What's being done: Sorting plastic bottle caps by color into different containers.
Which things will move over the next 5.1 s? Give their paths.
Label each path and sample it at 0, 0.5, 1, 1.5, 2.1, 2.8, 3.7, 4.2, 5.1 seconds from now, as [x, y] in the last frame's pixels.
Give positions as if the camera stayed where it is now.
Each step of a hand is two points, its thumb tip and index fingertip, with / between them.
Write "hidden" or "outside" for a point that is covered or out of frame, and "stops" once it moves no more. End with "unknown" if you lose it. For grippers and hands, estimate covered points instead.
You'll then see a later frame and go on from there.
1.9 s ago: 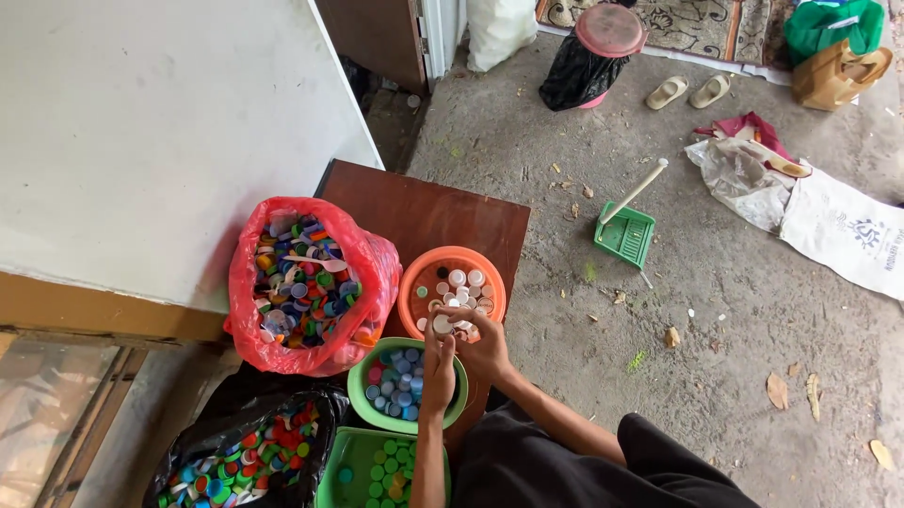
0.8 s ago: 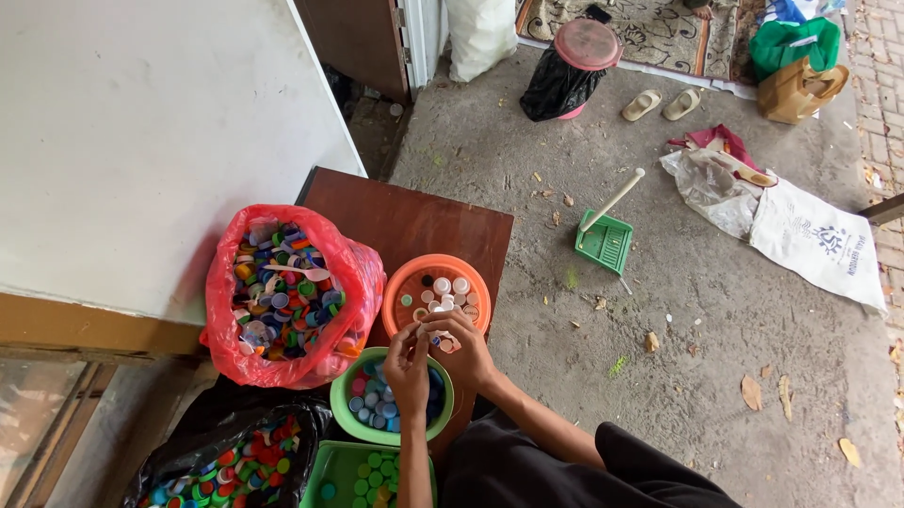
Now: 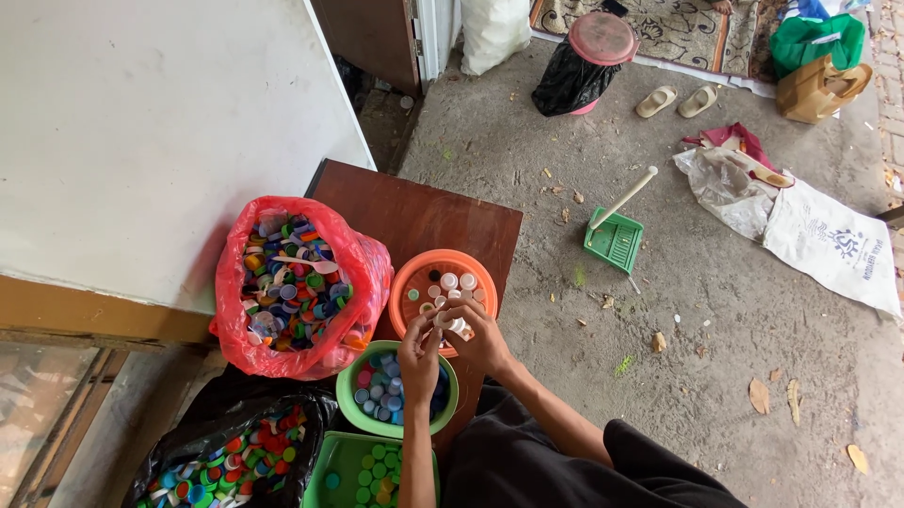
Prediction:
white bottle cap: [436, 320] [436, 321] [437, 324] [438, 323] [438, 312] [446, 301] stops
left hand: [438, 328]/[437, 311] [439, 326]/[437, 315] [435, 328]/[435, 313] [434, 327]/[436, 311] [441, 319]/[435, 303] [441, 308]/[443, 301] [448, 305]/[445, 296] [450, 304]/[447, 292] [444, 314]/[445, 299]
right hand: [440, 332]/[445, 316] [440, 335]/[449, 325] [438, 337]/[439, 315] [438, 337]/[440, 313] [448, 314]/[442, 302] [451, 303]/[449, 295] [454, 303]/[453, 293] [455, 302]/[448, 294] [457, 301]/[455, 290]

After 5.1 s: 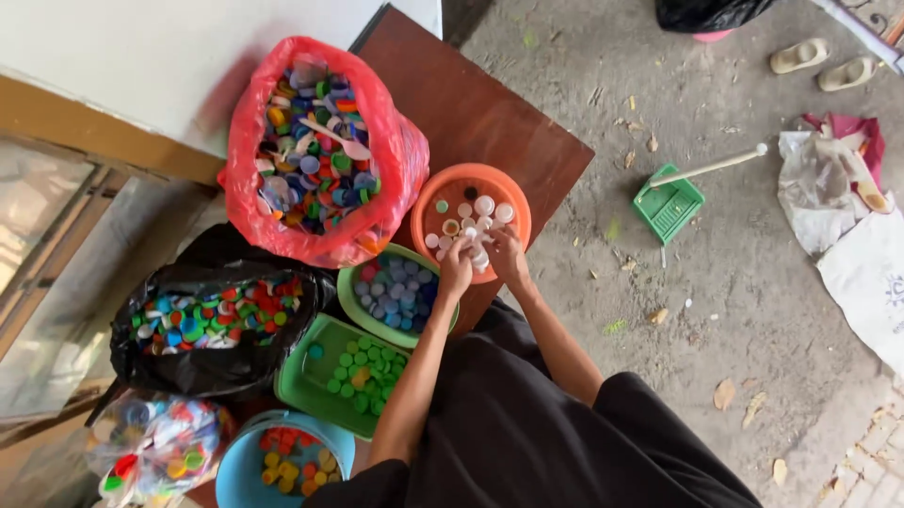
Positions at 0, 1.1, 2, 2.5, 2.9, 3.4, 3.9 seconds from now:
blue and white bottle cap: hidden hidden hidden [349, 140] [403, 188] [392, 207] [414, 232]
left hand: [466, 249]/[471, 234] [388, 237]/[375, 217] [344, 158]/[330, 127] [341, 170]/[334, 155] [403, 201]/[391, 179] [399, 221]/[381, 199] [415, 239]/[403, 230]
right hand: [483, 239]/[484, 227] [407, 241]/[403, 218] [352, 142]/[333, 120] [354, 144]/[349, 129] [406, 189]/[404, 177] [405, 201]/[391, 193] [413, 243]/[414, 224]

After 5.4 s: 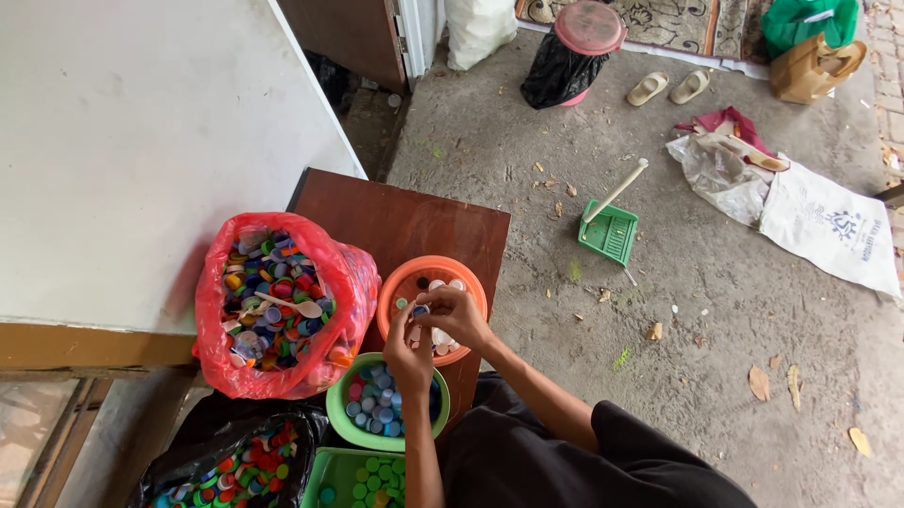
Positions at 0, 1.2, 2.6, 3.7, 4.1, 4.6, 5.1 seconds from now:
blue and white bottle cap: [420, 310] [422, 320] [425, 311] [435, 315] [423, 332] [407, 356] [407, 356]
left hand: [426, 321]/[413, 301] [415, 323]/[413, 311] [428, 319]/[418, 305] [430, 336]/[423, 322] [355, 400]/[344, 397] [302, 501]/[289, 502] [256, 476]/[241, 477]
right hand: [418, 317]/[417, 301] [422, 327]/[416, 307] [431, 314]/[424, 301] [430, 321]/[426, 307] [361, 352]/[351, 351] [288, 478]/[273, 484] [262, 448]/[248, 443]

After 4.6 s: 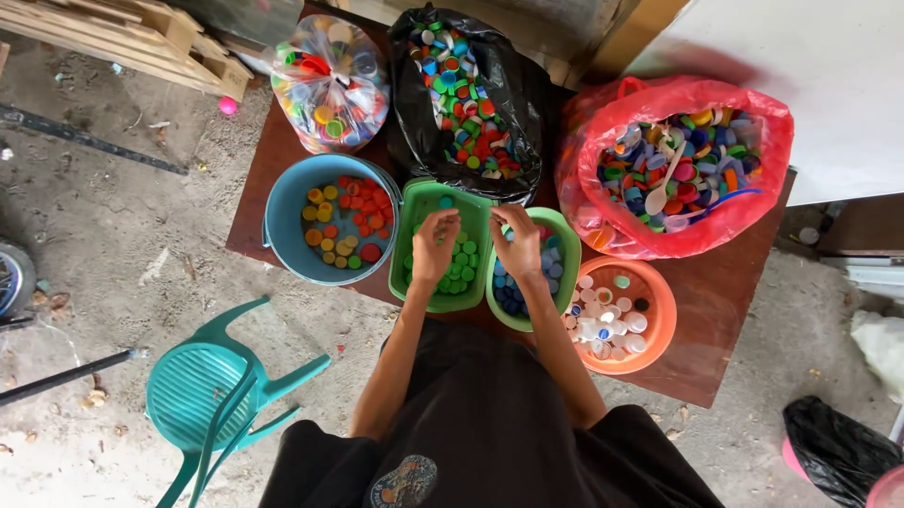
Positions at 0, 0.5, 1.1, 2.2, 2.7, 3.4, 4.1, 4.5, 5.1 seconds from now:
light green bottle cap: hidden hidden hidden [473, 166] [479, 166] [427, 174] [421, 218] [426, 227] [421, 235]
left hand: [456, 224]/[455, 211] [463, 165]/[463, 151] [451, 177]/[448, 158] [462, 179]/[461, 159] [469, 169]/[474, 162] [425, 179]/[425, 166] [420, 226]/[420, 214] [417, 225]/[421, 218] [416, 242]/[415, 225]
right hand: [491, 219]/[491, 207] [480, 163]/[485, 148] [461, 165]/[469, 156] [468, 173]/[472, 155] [472, 172]/[482, 153] [425, 186]/[423, 162] [433, 220]/[425, 208] [433, 229]/[425, 213] [424, 237]/[415, 215]

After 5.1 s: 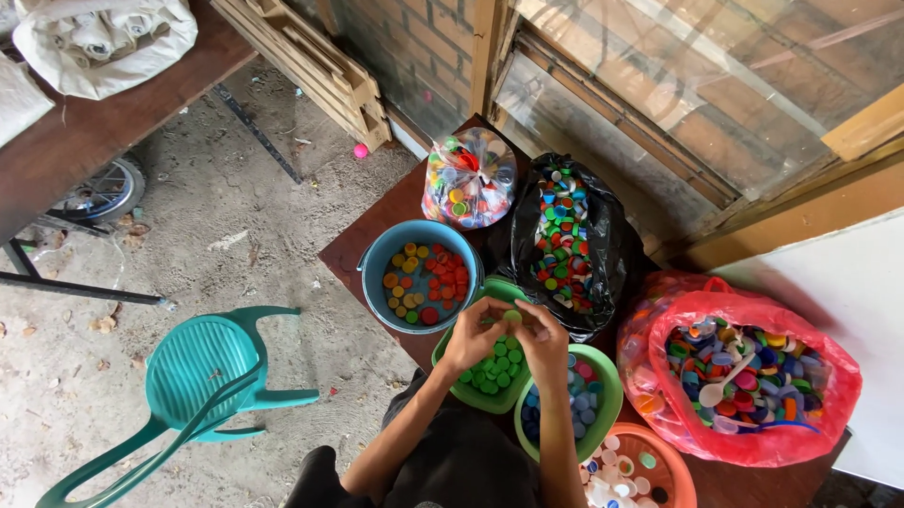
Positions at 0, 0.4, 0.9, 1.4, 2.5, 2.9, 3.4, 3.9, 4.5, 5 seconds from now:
light green bottle cap: [511, 319] [507, 316] [513, 304] [517, 282] [525, 276] [512, 287] [487, 339] [502, 331] hidden hidden
left hand: [503, 323]/[509, 308] [501, 317]/[505, 310] [508, 306]/[513, 293] [521, 293]/[520, 272] [521, 281]/[526, 268] [506, 287]/[512, 277] [490, 341]/[492, 331] [507, 330]/[508, 321] [578, 267]/[583, 255] [574, 263]/[586, 252]
right hand: [513, 322]/[516, 301] [510, 322]/[510, 305] [510, 314]/[518, 293] [525, 282]/[525, 271] [532, 277]/[531, 269] [517, 296]/[519, 280] [493, 341]/[491, 334] [503, 334]/[504, 330] [584, 283]/[591, 273] [583, 273]/[594, 258]

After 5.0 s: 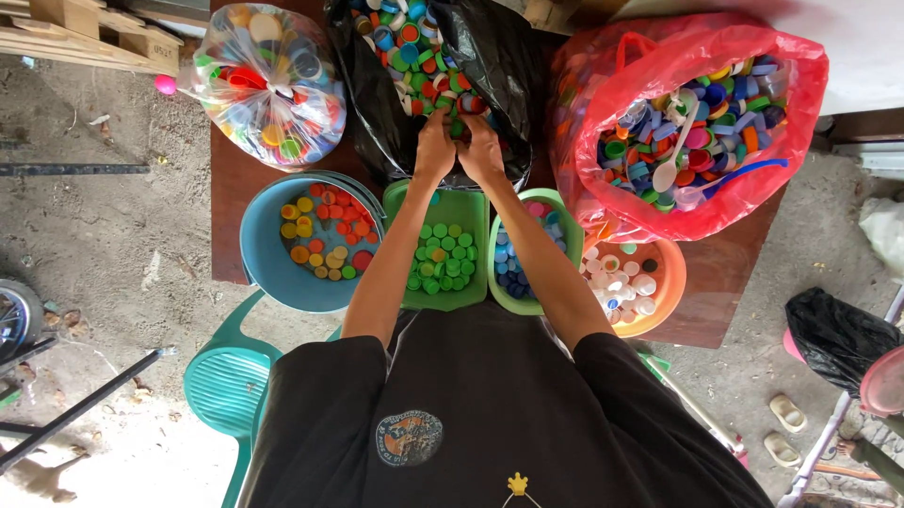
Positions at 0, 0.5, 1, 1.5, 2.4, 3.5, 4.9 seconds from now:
bright green bottle cap: [456, 128] [451, 135] [431, 167] [418, 193] [408, 221] [400, 237] [409, 240]
left hand: [444, 128]/[448, 107] [455, 138]/[453, 121] [418, 176]/[420, 155] [413, 203]/[413, 177] [403, 223]/[395, 197] [407, 234]/[405, 215] [402, 240]/[404, 223]
right hand: [459, 137]/[458, 113] [450, 142]/[453, 126] [428, 178]/[436, 152] [419, 209]/[425, 179] [410, 238]/[411, 216] [404, 251]/[393, 234] [411, 256]/[404, 235]

